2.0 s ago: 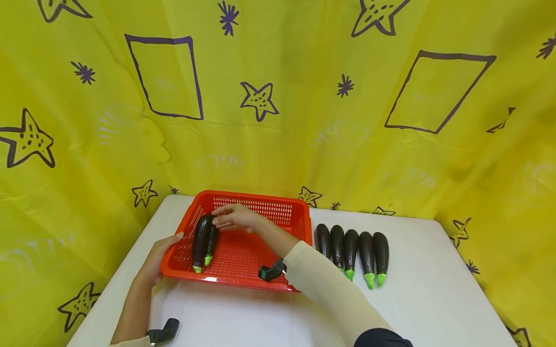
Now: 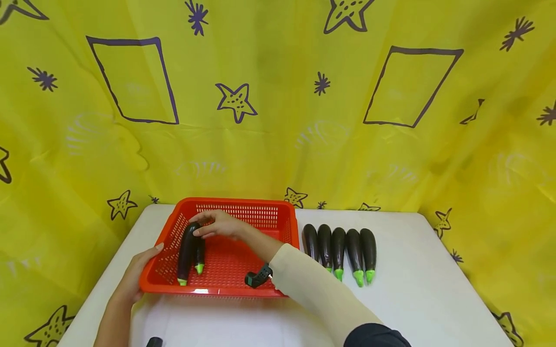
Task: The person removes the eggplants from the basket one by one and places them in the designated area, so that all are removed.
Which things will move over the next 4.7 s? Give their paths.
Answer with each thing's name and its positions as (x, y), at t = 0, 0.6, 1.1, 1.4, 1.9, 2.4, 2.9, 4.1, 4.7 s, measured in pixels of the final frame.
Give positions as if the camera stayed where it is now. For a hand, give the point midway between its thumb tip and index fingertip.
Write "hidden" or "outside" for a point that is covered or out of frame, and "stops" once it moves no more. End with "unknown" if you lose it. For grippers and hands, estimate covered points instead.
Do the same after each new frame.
dark purple eggplant with green stem: (187, 252) (187, 251) (187, 250) (191, 246) (201, 240) (223, 240) (241, 237) (298, 231) (331, 238)
right hand: (195, 229) (195, 239) (197, 238) (198, 231) (207, 223) (227, 223) (245, 220) (304, 217) (337, 222)

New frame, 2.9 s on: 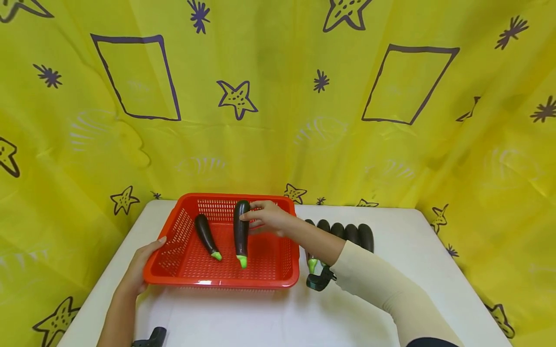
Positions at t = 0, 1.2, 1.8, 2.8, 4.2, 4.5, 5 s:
dark purple eggplant with green stem: (242, 231) (297, 226) (329, 234) (368, 236) (379, 249) stops
right hand: (246, 215) (303, 212) (335, 217) (378, 219) (391, 234) stops

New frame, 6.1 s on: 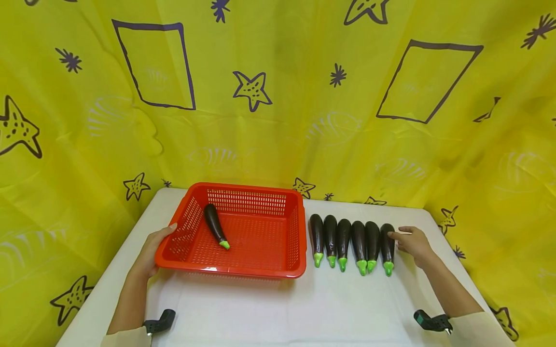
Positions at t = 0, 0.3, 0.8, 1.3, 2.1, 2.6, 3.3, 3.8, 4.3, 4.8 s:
right hand: (401, 231) (397, 221) (380, 214) (357, 210) (316, 204) (292, 201) (271, 197) (261, 195) (250, 195) (241, 202)

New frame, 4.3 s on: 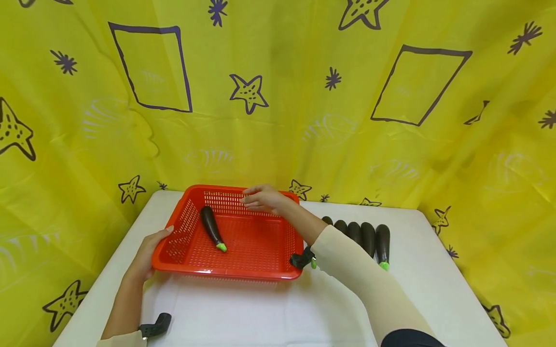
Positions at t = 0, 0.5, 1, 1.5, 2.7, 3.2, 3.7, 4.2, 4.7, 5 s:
dark purple eggplant with green stem: (211, 227) (211, 227) (211, 227) (212, 227) (195, 236) (194, 238) (195, 238) (204, 233) (213, 228) (220, 228)
right hand: (246, 197) (237, 204) (227, 209) (217, 219) (208, 222) (205, 226) (206, 222) (211, 215) (219, 209) (223, 208)

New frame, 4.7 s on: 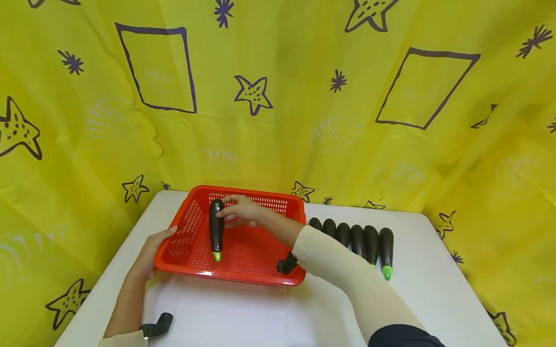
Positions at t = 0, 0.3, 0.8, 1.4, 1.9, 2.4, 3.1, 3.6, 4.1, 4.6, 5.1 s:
dark purple eggplant with green stem: (216, 228) (223, 229) (240, 223) (267, 216) (289, 216) (313, 218) (348, 226) (372, 233) (389, 236) (402, 243) (399, 249)
right hand: (222, 210) (226, 209) (243, 204) (272, 198) (294, 198) (317, 201) (356, 206) (380, 213) (396, 219) (412, 228) (412, 234)

